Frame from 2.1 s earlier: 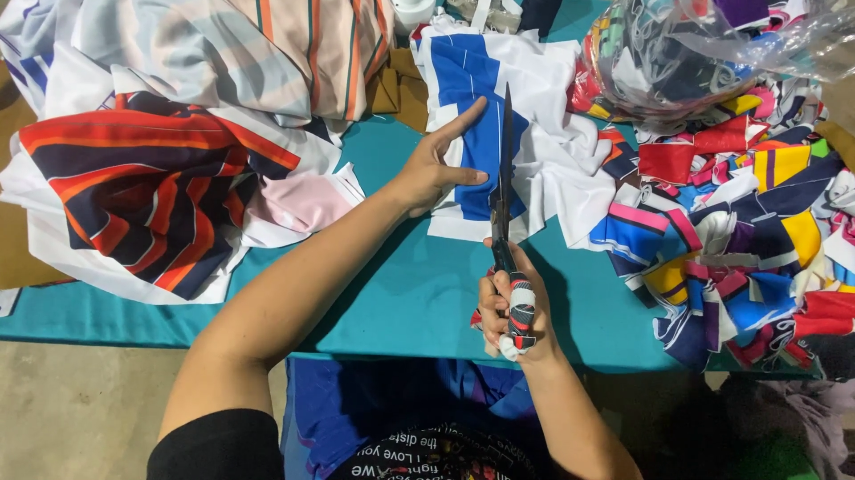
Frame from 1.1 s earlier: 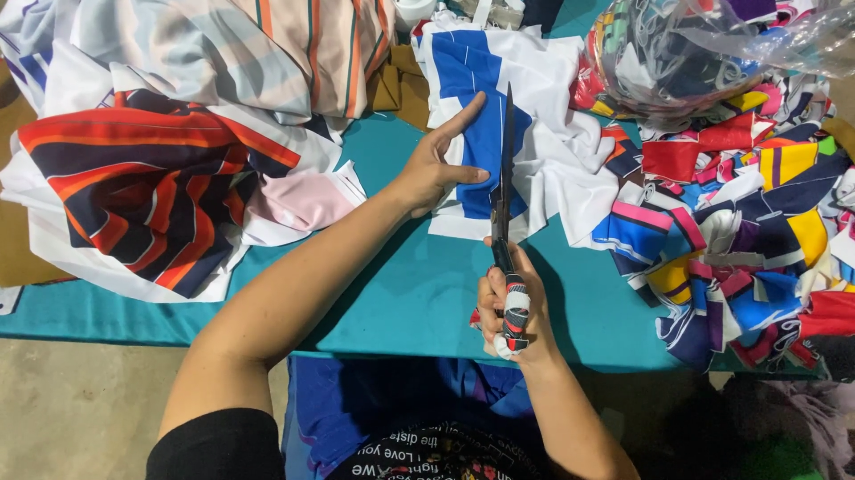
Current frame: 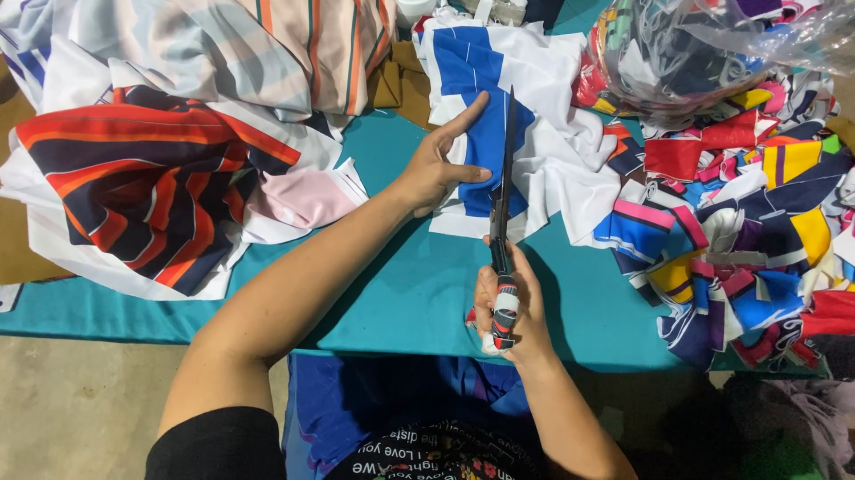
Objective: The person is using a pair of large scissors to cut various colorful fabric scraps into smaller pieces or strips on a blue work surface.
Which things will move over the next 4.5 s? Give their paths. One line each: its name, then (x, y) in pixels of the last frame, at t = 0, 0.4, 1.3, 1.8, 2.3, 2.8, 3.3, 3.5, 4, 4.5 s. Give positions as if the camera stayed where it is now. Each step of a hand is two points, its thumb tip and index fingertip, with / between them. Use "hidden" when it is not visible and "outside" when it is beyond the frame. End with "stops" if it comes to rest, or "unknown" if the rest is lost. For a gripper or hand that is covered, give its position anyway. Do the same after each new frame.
large black scissors with cloth-wrapped handles: (500, 231) (508, 240) (518, 119) (525, 130) (525, 123) (573, 117) (563, 116) (586, 111) (543, 111) (535, 124)
left hand: (494, 172)/(486, 90) (471, 127)/(475, 98) (463, 159)/(487, 159) (438, 121)/(464, 95) (441, 131)/(467, 114) (469, 159)/(488, 164) (473, 146)/(497, 150) (478, 205)/(509, 189) (473, 149)/(494, 138) (464, 155)/(489, 160)
right hand: (487, 271)/(484, 241) (500, 290)/(502, 253) (494, 179)/(521, 121) (520, 202)/(535, 143) (498, 191)/(538, 128) (528, 167)/(591, 121) (520, 161)/(573, 116) (547, 175)/(598, 118) (518, 173)/(557, 121) (500, 198)/(526, 137)

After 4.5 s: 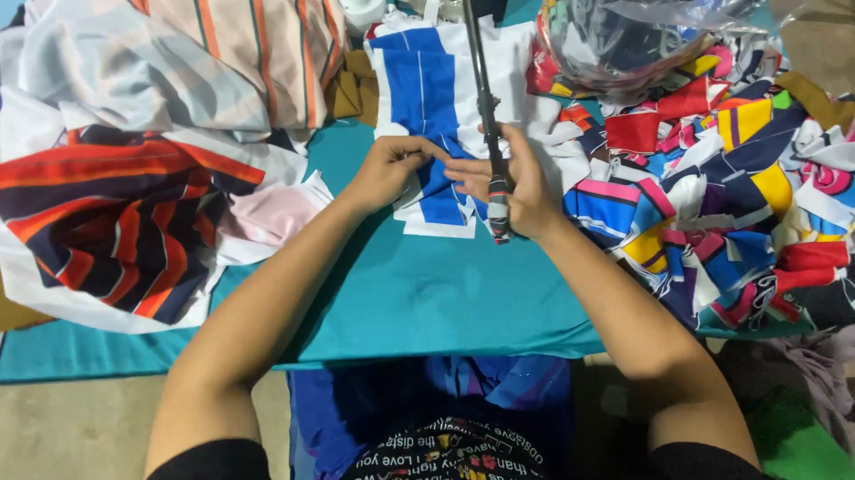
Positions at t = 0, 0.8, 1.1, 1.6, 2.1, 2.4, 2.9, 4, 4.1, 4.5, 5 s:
large black scissors with cloth-wrapped handles: (488, 113) (492, 107) (490, 107) (503, 109) (488, 116) (511, 141) (495, 247) (455, 221) stops
left hand: (426, 152)/(450, 154) (436, 165)/(431, 98) (429, 150)/(451, 142) (413, 151)/(448, 143) (412, 156)/(443, 155) (412, 144)/(437, 136) (419, 144)/(424, 111) (431, 166)/(410, 85) stops
right hand: (463, 189)/(482, 127) (467, 173)/(495, 124) (468, 173)/(496, 124) (474, 169)/(494, 125) (460, 189)/(493, 125) (495, 197)/(497, 155) (524, 301)/(485, 277) (452, 262)/(440, 245) (451, 262)/(440, 246) (445, 265)/(439, 247) (439, 265)/(436, 247)

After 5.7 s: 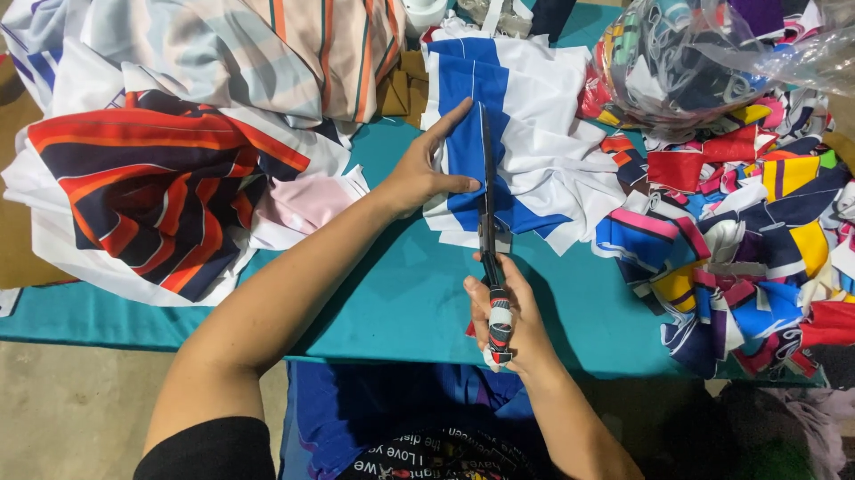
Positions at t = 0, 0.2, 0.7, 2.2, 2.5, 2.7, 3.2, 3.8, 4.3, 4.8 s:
large black scissors with cloth-wrapped handles: (489, 237) (490, 238) (490, 237) (549, 109) (520, 110) (514, 113) (515, 122) (519, 104) (513, 131) (530, 151)
blue-striped white fabric: (502, 144) (502, 144) (502, 143) (492, 148) (492, 142) (494, 145) (492, 149) (481, 126) (482, 159) (487, 172)
left hand: (477, 188)/(470, 97) (477, 186)/(469, 96) (477, 190)/(472, 98) (443, 149)/(467, 131) (442, 147)/(466, 130) (435, 153)/(456, 139) (441, 156)/(461, 141) (437, 147)/(457, 146) (435, 173)/(459, 165) (435, 190)/(454, 188)
right hand: (467, 281)/(471, 261) (470, 279)/(472, 260) (471, 277)/(472, 258) (506, 164)/(554, 109) (500, 171)/(534, 118) (507, 177)/(535, 124) (527, 186)/(537, 128) (531, 175)/(538, 108) (526, 197)/(530, 134) (499, 195)/(536, 148)

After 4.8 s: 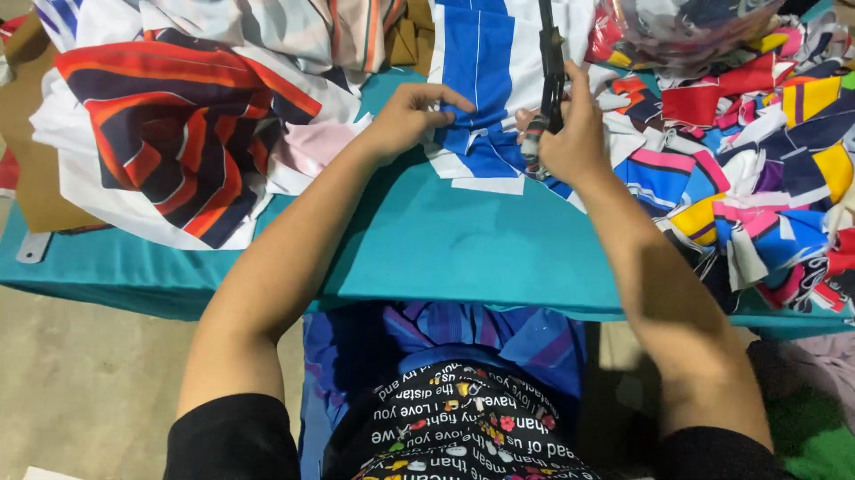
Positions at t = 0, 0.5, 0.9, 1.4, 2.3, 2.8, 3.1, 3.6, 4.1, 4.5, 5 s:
large black scissors with cloth-wrapped handles: (550, 64) (534, 77) (545, 70) (565, 61) (567, 57) (583, 57) (568, 61) (559, 58) (562, 52) (553, 53) (567, 79)
blue-striped white fabric: (505, 91) (504, 91) (502, 92) (511, 107) (499, 105) (504, 106) (502, 103) (504, 95) (501, 89) (504, 89) (510, 95)
left hand: (452, 115)/(472, 110) (463, 117)/(476, 109) (450, 88)/(466, 71) (468, 152)/(490, 99) (457, 53)/(448, 34) (470, 91)/(454, 92) (476, 121)/(492, 86) (476, 113)/(490, 99) (468, 108)/(494, 79) (469, 99)/(491, 80) (463, 101)/(492, 97)
right hand: (518, 116)/(557, 62) (512, 136)/(544, 80) (523, 122)/(550, 74) (527, 121)/(569, 64) (542, 123)/(576, 63) (542, 113)/(589, 59) (534, 125)/(572, 65) (526, 112)/(568, 69) (525, 103)/(563, 63) (517, 111)/(560, 68) (542, 120)/(554, 88)

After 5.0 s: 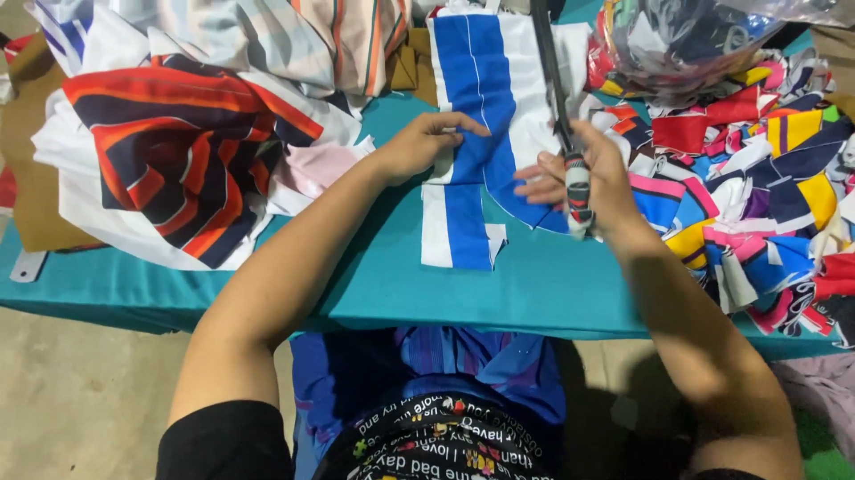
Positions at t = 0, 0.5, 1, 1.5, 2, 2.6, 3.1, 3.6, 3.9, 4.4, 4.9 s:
large black scissors with cloth-wrapped handles: (561, 113) (565, 115) (597, 113) (558, 175) (553, 248) (527, 237) (515, 214) (510, 210) (511, 208) (511, 208) (525, 245)
left hand: (459, 130)/(488, 126) (459, 151)/(490, 155) (493, 146)/(507, 139) (479, 118)/(494, 111) (471, 116)/(501, 118) (491, 139)/(500, 92) (494, 143)/(495, 78) (494, 146)/(490, 75) (496, 150)/(490, 78) (498, 154)/(491, 81) (449, 96)/(475, 79)
right hand: (537, 152)/(548, 121) (523, 163)/(563, 126) (548, 155)/(597, 120) (570, 198)/(540, 181) (570, 291)/(541, 247) (535, 283)/(513, 248) (511, 248)/(496, 228) (498, 245)/(493, 222) (501, 240)/(493, 218) (494, 234)/(493, 211) (525, 310)/(526, 255)

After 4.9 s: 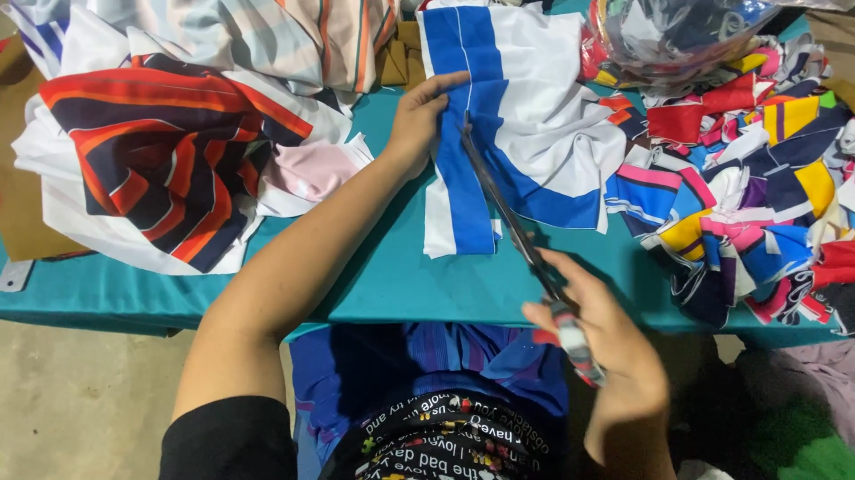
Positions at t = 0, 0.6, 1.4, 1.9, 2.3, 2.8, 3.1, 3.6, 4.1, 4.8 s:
large black scissors with cloth-wrapped handles: (524, 247) (542, 74) (587, 71) (541, 72) (557, 79) (578, 78) (537, 78) (562, 68) (569, 72) (561, 73)
blue-striped white fabric: (500, 123) (493, 124) (493, 129) (485, 143) (481, 149) (492, 145) (488, 142) stops
left hand: (443, 95)/(468, 77) (452, 123)/(481, 115) (454, 234)/(466, 199) (478, 136)/(477, 132) unknown
right hand: (525, 313)/(525, 256) (508, 138)/(551, 74) (547, 113)/(605, 63) (513, 131)/(553, 77) (520, 131)/(575, 78) (535, 122)/(593, 75) (507, 132)/(552, 77) (521, 123)/(569, 72) (522, 125)/(586, 74) (526, 129)/(571, 81)

